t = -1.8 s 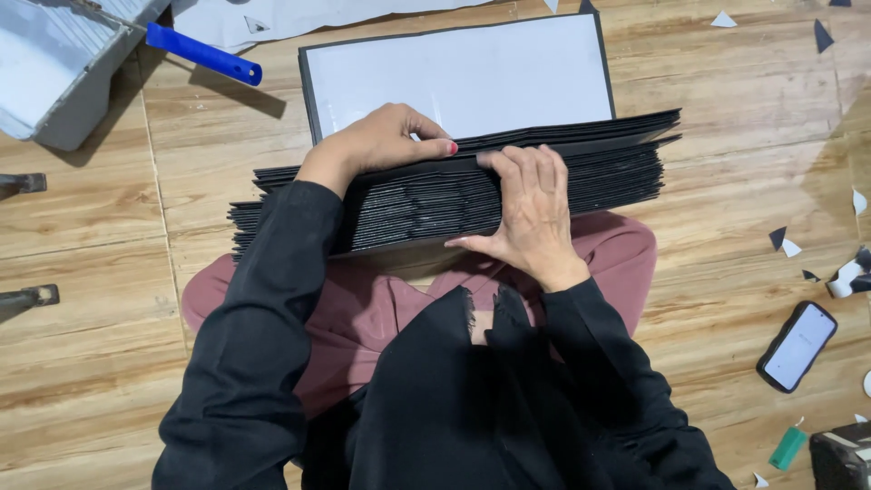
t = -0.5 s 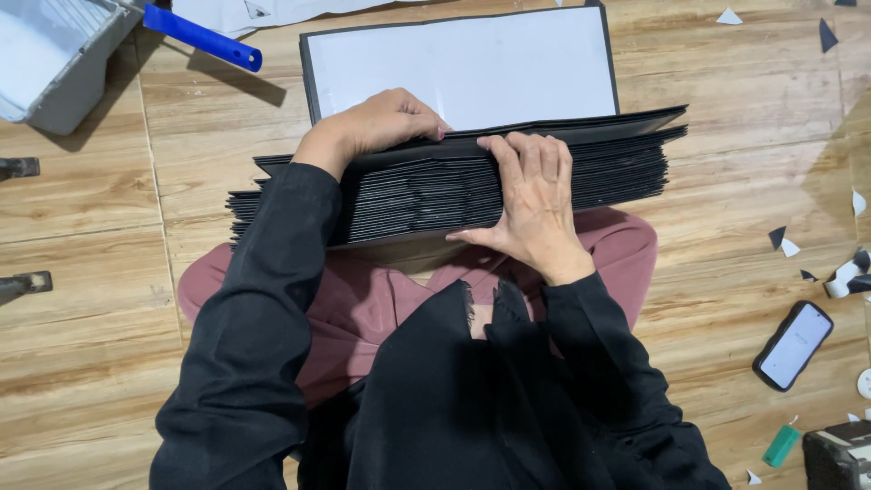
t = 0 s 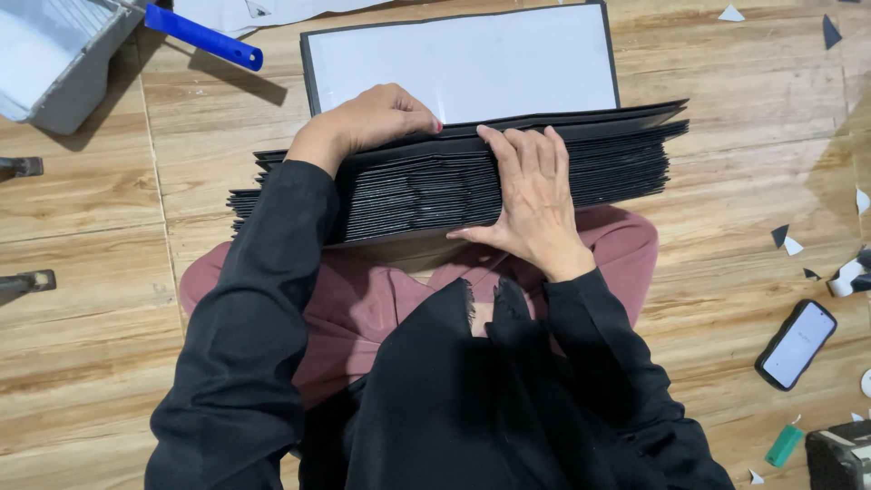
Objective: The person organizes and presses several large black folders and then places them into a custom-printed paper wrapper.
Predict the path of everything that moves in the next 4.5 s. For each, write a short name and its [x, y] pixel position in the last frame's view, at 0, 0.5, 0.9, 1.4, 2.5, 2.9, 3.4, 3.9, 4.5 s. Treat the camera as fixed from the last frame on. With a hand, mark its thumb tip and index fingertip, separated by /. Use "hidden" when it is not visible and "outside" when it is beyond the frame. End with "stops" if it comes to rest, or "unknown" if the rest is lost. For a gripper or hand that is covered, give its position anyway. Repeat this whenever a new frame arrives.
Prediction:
thick stack of black folders: [456, 180] [459, 181] [448, 194] [469, 184] [465, 196] [469, 185] [453, 192] [463, 185] [468, 186]
thinner stack of black folders: [460, 69] [460, 69] [460, 69] [460, 83] [464, 68] [464, 68] [446, 97] [452, 112] [457, 87]
left hand: [433, 125]/[435, 133] [436, 138]/[432, 145] [373, 169]/[348, 159] [429, 47]/[410, 14] [438, 169]/[462, 127] [437, 146]/[458, 95] [449, 148]/[460, 120] [453, 160]/[459, 143] [448, 169]/[460, 141]
right hand: [452, 236]/[484, 129] [452, 229]/[487, 133] [456, 243]/[474, 143] [452, 232]/[468, 136] [462, 248]/[479, 178] [484, 250]/[491, 164] [478, 28]/[488, 10] [415, 9]/[447, 40] [409, 0]/[448, 14]

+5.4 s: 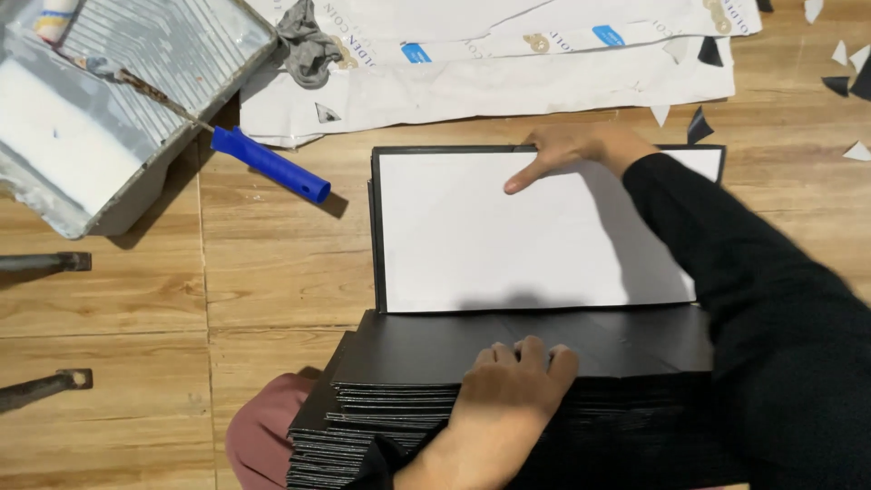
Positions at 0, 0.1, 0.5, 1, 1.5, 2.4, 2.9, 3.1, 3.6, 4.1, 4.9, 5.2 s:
thick stack of black folders: [544, 402] [541, 396] [559, 398] [546, 413] [556, 433] [542, 420] [545, 420] [543, 416] [542, 414] [543, 417] [541, 413] [538, 409]
thinner stack of black folders: [542, 229] [542, 227] [535, 214] [518, 229] stops
left hand: [527, 374]/[548, 347] [532, 371]/[549, 347] [546, 377]/[544, 348] [557, 391]/[548, 336] [562, 373]/[544, 329] [546, 357]/[546, 323] [547, 351]/[545, 319] [544, 348]/[543, 318] [537, 343]/[544, 318] [535, 354]/[545, 327] [537, 343]/[542, 316] [532, 340]/[539, 313]
right hand: [508, 189]/[528, 151] [514, 195]/[534, 147] [524, 199]/[541, 128] [576, 345]/[569, 285] [593, 480]/[612, 414] [577, 465]/[598, 411] [577, 457]/[602, 385] [580, 465]/[596, 407] [578, 462]/[597, 398] [583, 456]/[602, 383] [575, 448]/[601, 378] [576, 455]/[600, 396]

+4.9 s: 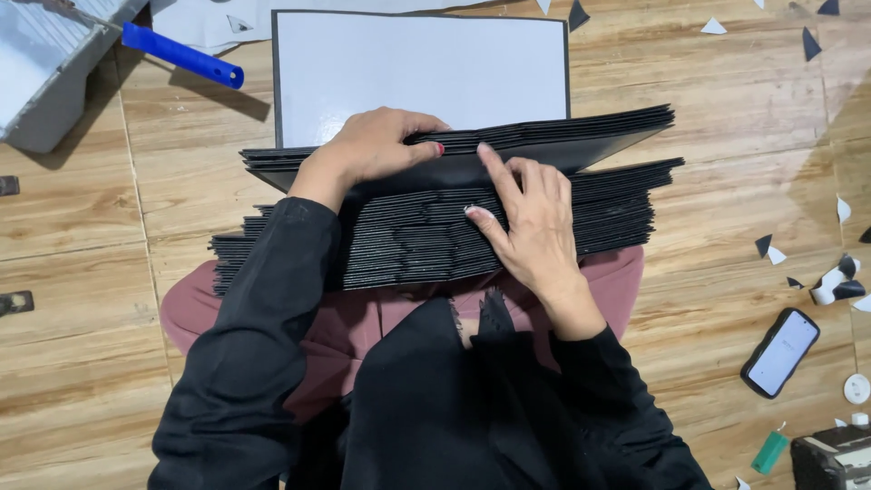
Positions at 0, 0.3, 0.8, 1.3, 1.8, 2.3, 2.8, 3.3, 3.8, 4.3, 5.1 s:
thick stack of black folders: [444, 207] [442, 207] [443, 206] [442, 206] [440, 206] [444, 205] [438, 215] [437, 205] [428, 206] [431, 228] [408, 144]
left hand: [434, 149]/[442, 138] [431, 148]/[441, 138] [428, 145]/[441, 137] [420, 145]/[436, 146] [412, 143]/[430, 141] [406, 143]/[424, 141] [278, 233]/[282, 168] [148, 215]/[247, 163] [158, 194]/[225, 143] [273, 281]/[222, 163] [219, 201]/[224, 195]
right hand: [465, 211]/[481, 151] [466, 215]/[486, 177] [463, 212]/[484, 170] [458, 211]/[477, 151] [453, 212]/[472, 153] [456, 209]/[483, 154] [559, 262]/[571, 144] [573, 251]/[625, 132] [687, 165]/[603, 127] [612, 227]/[616, 158] [602, 174]/[597, 141]

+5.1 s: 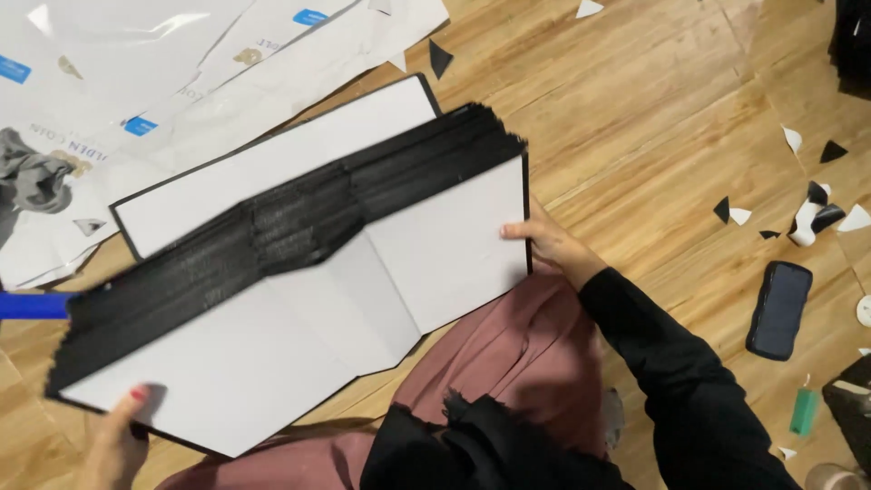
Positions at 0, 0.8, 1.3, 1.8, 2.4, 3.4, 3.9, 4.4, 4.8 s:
thick stack of black folders: [306, 265] [620, 92] [660, 80] stops
thinner stack of black folders: [279, 161] [279, 161] [304, 191] [287, 206] [286, 256] [311, 412] [334, 394] [334, 351] [338, 350]
left hand: [132, 396]/[139, 380] [493, 100]/[444, 91] [215, 244]/[147, 250] [178, 244]/[171, 264] [186, 279]/[180, 302] [180, 405]/[42, 353] [215, 378]/[194, 358] unknown
right hand: [510, 236]/[498, 193] [746, 32]/outside [535, 65]/[528, 48] [436, 89]/[467, 107] [429, 114]/[461, 136] [603, 278]/[545, 213] [537, 283]/[535, 237] [547, 236]/[548, 183] [561, 226]/[552, 178]

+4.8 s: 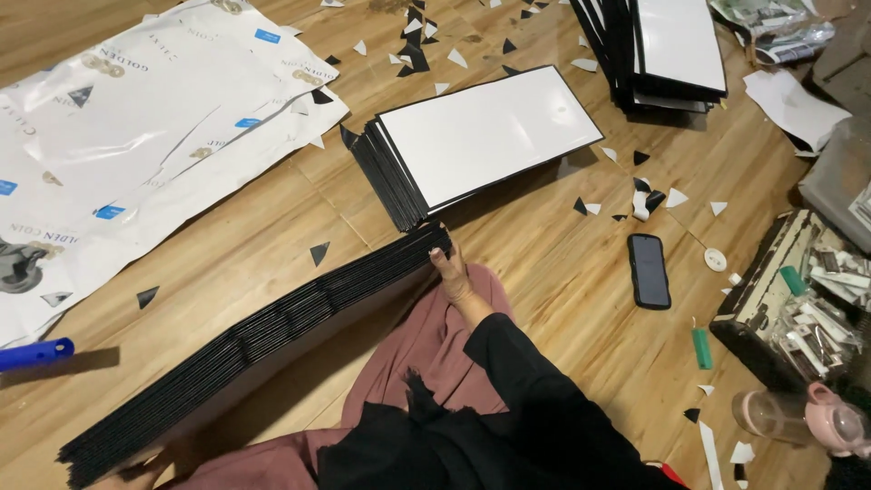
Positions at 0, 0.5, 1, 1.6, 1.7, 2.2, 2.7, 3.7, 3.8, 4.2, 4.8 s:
thinner stack of black folders: [265, 340] [265, 336] [267, 332] [270, 326] [266, 327] [299, 302] [496, 132] [483, 152] stops
white printed paper wrapper: [147, 152] [147, 152] [147, 152] [147, 152] [147, 152] [147, 152] [147, 152] [167, 193] [172, 193] [198, 210] [206, 217]
crumpled grey rag: [19, 264] [19, 264] [19, 264] [19, 264] [19, 264] [19, 264] [19, 264] [19, 264] [19, 264] [19, 264] [76, 394]
right hand: [441, 248]/[434, 223] [433, 245]/[428, 240] [429, 241]/[425, 233] [430, 239]/[424, 230] [422, 256]/[434, 214] [487, 260]/[492, 219] [612, 41]/[625, 24] [505, 156]/[514, 155] [502, 156]/[510, 160] [358, 255]/[349, 237] [327, 260]/[345, 251]

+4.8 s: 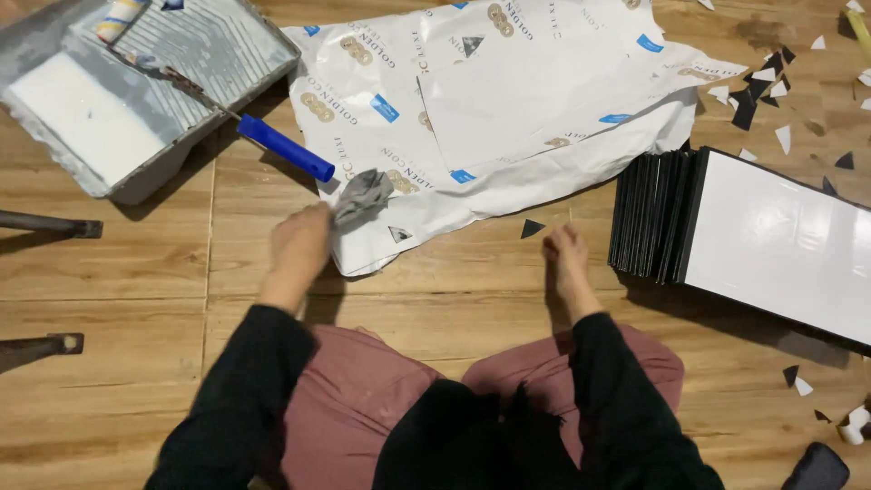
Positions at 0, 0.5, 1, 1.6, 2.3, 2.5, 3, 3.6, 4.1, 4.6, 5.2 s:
white printed paper wrapper: [490, 116] [469, 134] [498, 204] [509, 204] [465, 297] [450, 310] [427, 312] [411, 239] [411, 232] [400, 241] [396, 237]
crumpled grey rag: [361, 199] [113, 356] [95, 357] stops
left hand: [320, 228]/[326, 222] [113, 349]/[94, 359] [397, 352]/[413, 268] [318, 281]/[331, 256] [214, 342]/[206, 304] [161, 374]/[170, 339] [90, 398]/[105, 353] [201, 257]/[206, 261] [217, 251]/[210, 254] [64, 282]/[25, 274] [216, 306]/[181, 283]
right hand: [557, 226]/[566, 226] [523, 191]/[528, 192] [529, 325]/[537, 325] [604, 290]/[627, 287] [560, 404]/[558, 431] [577, 407]/[573, 426] [605, 368]/[598, 390] [532, 216]/[527, 234] [485, 237]/[498, 236] [473, 251]/[495, 236] [497, 273]/[516, 244]

